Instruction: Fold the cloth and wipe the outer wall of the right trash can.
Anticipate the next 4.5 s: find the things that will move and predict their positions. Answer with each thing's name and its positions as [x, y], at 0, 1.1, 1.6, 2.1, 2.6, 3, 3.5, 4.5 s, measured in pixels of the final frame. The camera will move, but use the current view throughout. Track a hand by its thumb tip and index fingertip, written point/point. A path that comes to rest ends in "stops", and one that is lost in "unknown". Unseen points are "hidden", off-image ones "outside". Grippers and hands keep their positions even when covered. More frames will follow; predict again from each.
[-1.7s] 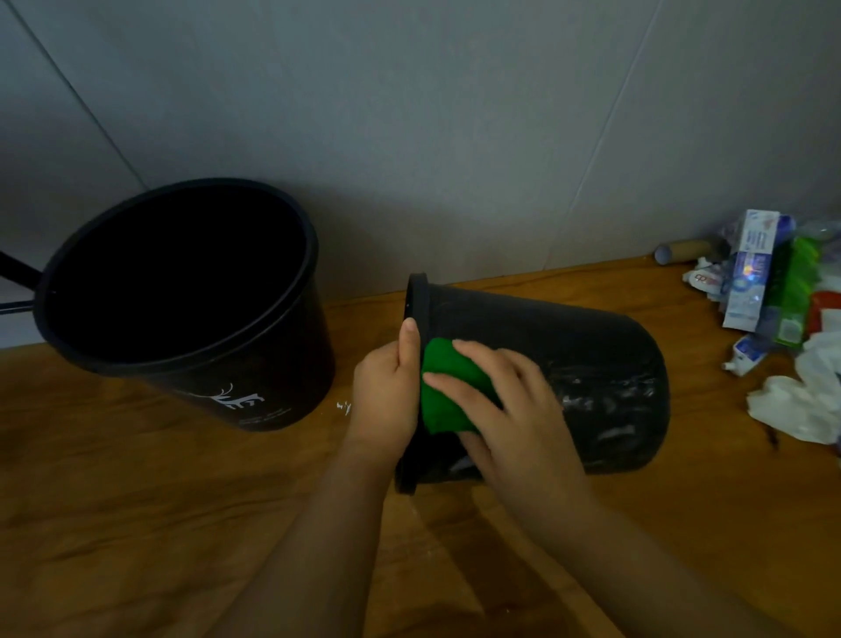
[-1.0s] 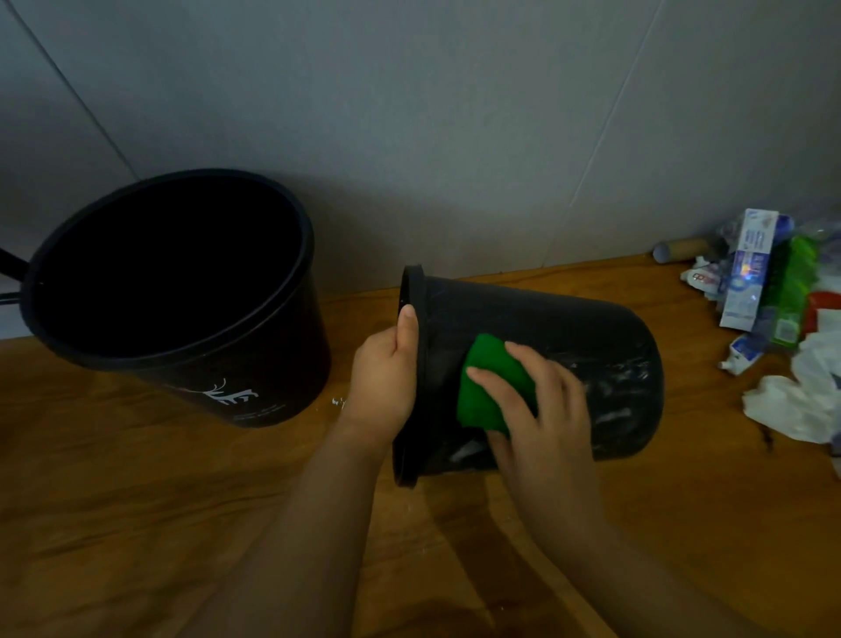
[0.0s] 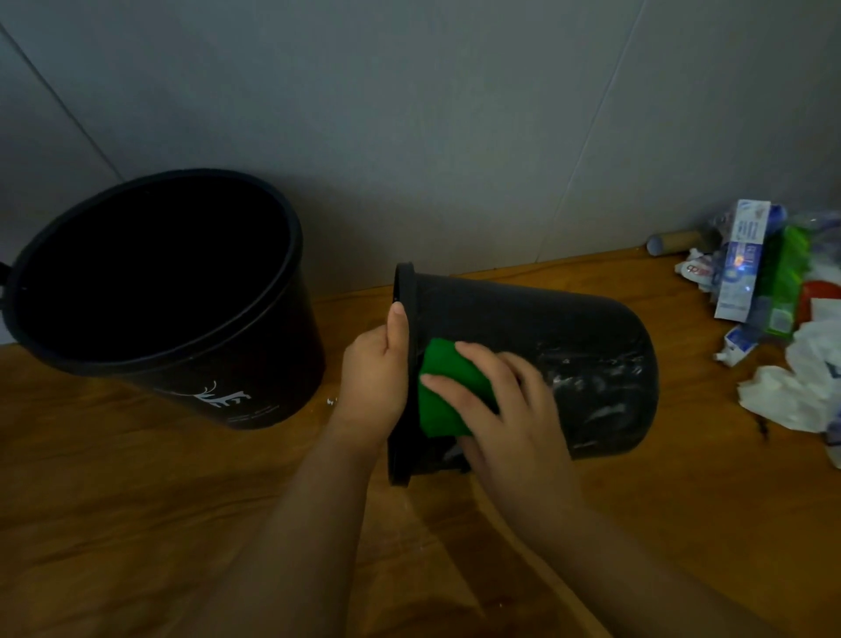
green cloth: [455, 387] [509, 371] [541, 379] [573, 373] [599, 343] [626, 369] [615, 360] [598, 372]
left hand: [399, 299]/[415, 360] [402, 295]/[413, 355] [404, 297]/[424, 356] [402, 294]/[423, 352] [411, 322]/[440, 366] [409, 319]/[442, 358] [408, 315]/[440, 354] [406, 310]/[435, 353]
right hand: [463, 432]/[437, 371] [503, 414]/[496, 352] [524, 427]/[527, 359] [554, 410]/[562, 353] [582, 362]/[594, 317] [606, 391]/[623, 342] [591, 389]/[606, 335] [577, 408]/[588, 351]

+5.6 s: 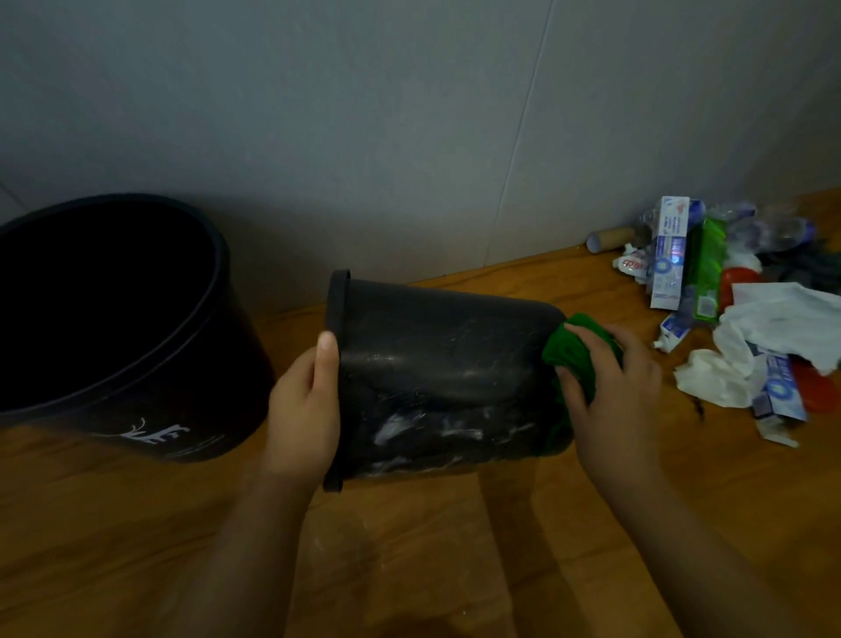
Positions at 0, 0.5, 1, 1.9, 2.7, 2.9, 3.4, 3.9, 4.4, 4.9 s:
green cloth: [580, 353] [584, 380] [563, 386] [526, 391] [537, 357] [495, 386] [464, 389] [467, 373] [448, 386] [402, 412]
left hand: [328, 332]/[359, 377] [324, 322]/[354, 376] [325, 317]/[361, 363] [325, 313]/[357, 364] [323, 310]/[358, 359] [325, 311]/[357, 361] [324, 312]/[354, 363] [325, 309]/[360, 360] [325, 312]/[360, 358] [326, 313]/[366, 356]
right hand: [565, 367]/[575, 324] [563, 402]/[575, 352] [538, 419]/[555, 362] [506, 441]/[514, 374] [518, 392]/[530, 338] [481, 433]/[482, 369] [464, 436]/[446, 374] [465, 418]/[452, 355] [452, 435]/[430, 370] [415, 446]/[379, 395]

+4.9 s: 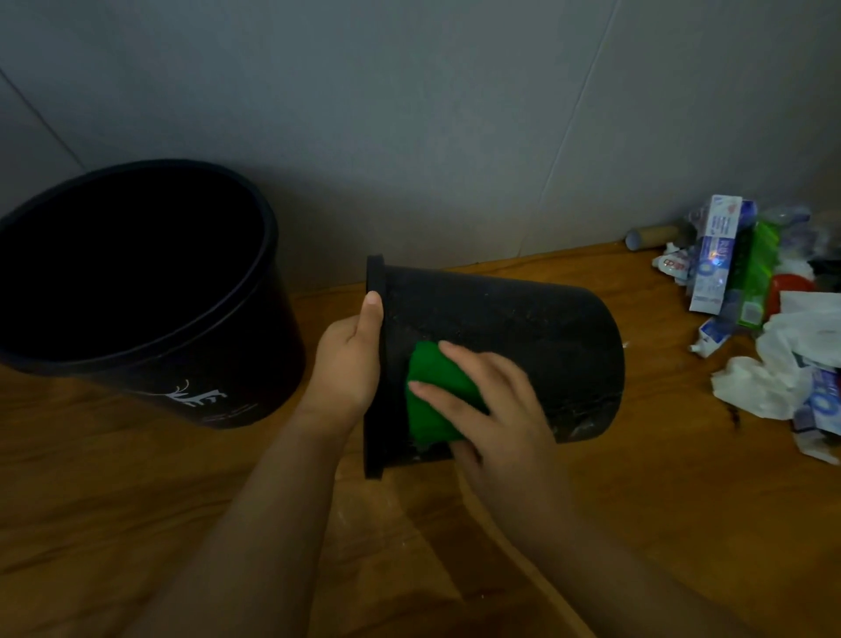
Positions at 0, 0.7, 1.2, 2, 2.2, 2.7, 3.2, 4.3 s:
green cloth: [443, 393] [460, 355] [425, 408] [460, 344] [427, 368] [458, 358] [487, 365] [475, 362]
left hand: [372, 290]/[407, 336] [376, 294]/[400, 344] [374, 290]/[402, 343] [386, 325]/[396, 383] [380, 319]/[401, 378] [374, 306]/[400, 357] [376, 303]/[400, 352] [375, 299]/[397, 350]
right hand: [454, 428]/[422, 375] [459, 399]/[442, 338] [437, 445]/[401, 392] [458, 383]/[443, 325] [438, 410]/[408, 354] [463, 400]/[440, 343] [481, 414]/[471, 348] [480, 405]/[458, 345]

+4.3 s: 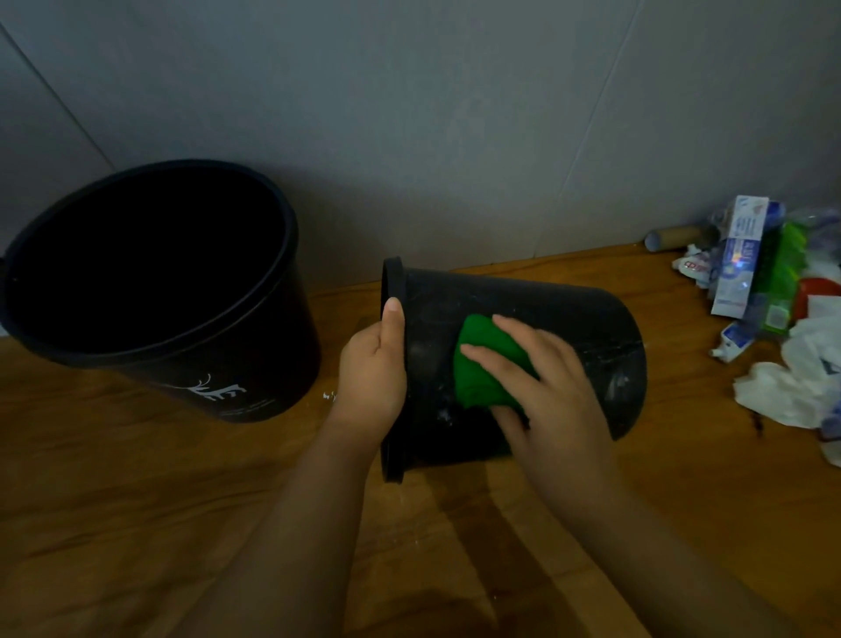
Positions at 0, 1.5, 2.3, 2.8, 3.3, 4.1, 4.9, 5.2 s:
green cloth: [491, 362] [586, 370] [623, 363] [619, 376] [590, 375] [598, 373] [577, 376] [552, 367]
left hand: [393, 298]/[414, 349] [391, 293]/[428, 339] stops
right hand: [497, 405]/[474, 345] [568, 403]/[578, 342] [604, 389]/[621, 334] [597, 405]/[616, 350] [571, 417]/[582, 356] [573, 411]/[593, 353] [556, 423]/[572, 357] [536, 415]/[541, 350]

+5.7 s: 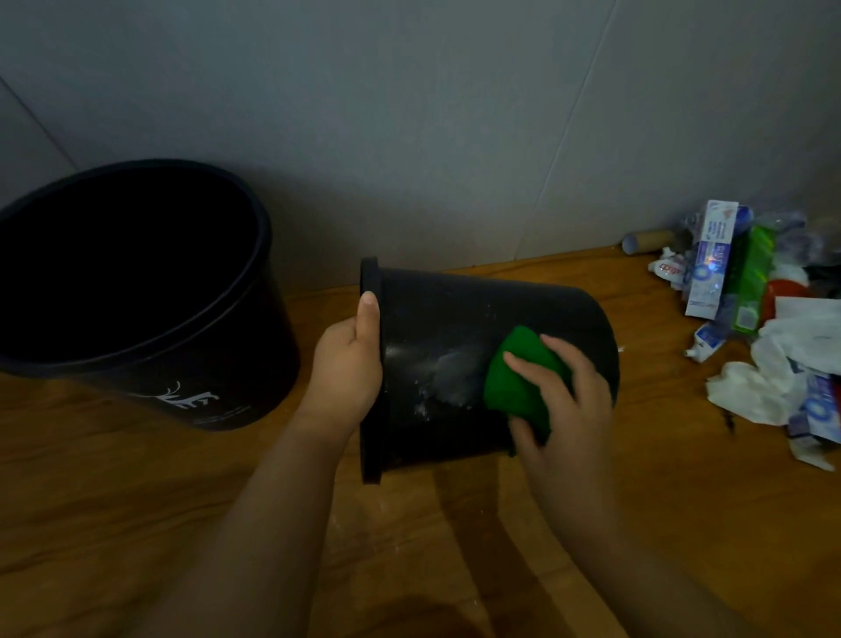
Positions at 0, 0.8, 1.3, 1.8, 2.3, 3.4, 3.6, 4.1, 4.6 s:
plain black trash can: [488, 367] [486, 365] [485, 363] [484, 363] [485, 364] [473, 353] [476, 360] stops
green cloth: [524, 376] [475, 372] [478, 390] [453, 391] [423, 408] [493, 377] [511, 373] [564, 369] [602, 372]
left hand: [368, 289]/[402, 340] [366, 285]/[399, 337] [371, 283]/[404, 334] [369, 288]/[397, 339] [369, 288]/[402, 343] [376, 336]/[399, 375] [361, 319]/[393, 371] [348, 295]/[388, 336] [348, 289]/[387, 331]
right hand: [507, 426]/[510, 357] [469, 422]/[453, 359] [470, 444]/[456, 378] [446, 445]/[425, 375] [425, 462]/[392, 396] [475, 419]/[473, 359] [497, 418]/[492, 357] [548, 412]/[555, 353] [580, 411]/[597, 354]

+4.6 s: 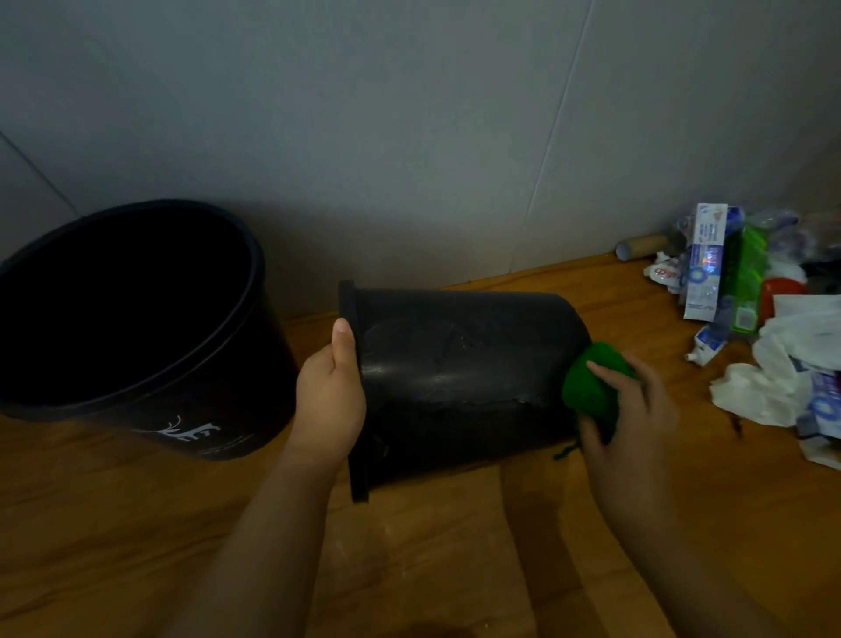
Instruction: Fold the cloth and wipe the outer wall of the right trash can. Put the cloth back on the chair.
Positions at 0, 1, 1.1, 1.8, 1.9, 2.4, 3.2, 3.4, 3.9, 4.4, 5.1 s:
plain black trash can: [467, 381] [467, 375] [468, 375] [469, 375] [467, 373] [466, 372] [470, 384] [454, 370] [414, 323] [425, 312] [417, 300]
green cloth: [598, 384] [597, 390] [580, 391] [428, 414] [449, 394] [398, 441] [505, 342] [550, 350] [669, 352] [659, 375] [597, 384]
left hand: [339, 317]/[380, 355] [339, 303]/[375, 343] [338, 302]/[375, 342] [341, 304]/[372, 346] [342, 303]/[377, 346] [345, 306]/[377, 352] [392, 311]/[399, 347] [442, 294]/[436, 335] [506, 320]/[476, 355] [510, 359]/[474, 365] [381, 369]/[388, 355]
right hand: [578, 424]/[591, 367] [583, 427]/[595, 373] [565, 433]/[573, 377] [434, 463]/[403, 403] [449, 442]/[429, 381] [407, 469]/[377, 431] [491, 365]/[497, 311] [528, 365]/[543, 310] [656, 313]/[665, 281] [644, 332]/[648, 305] [579, 339]/[586, 317]

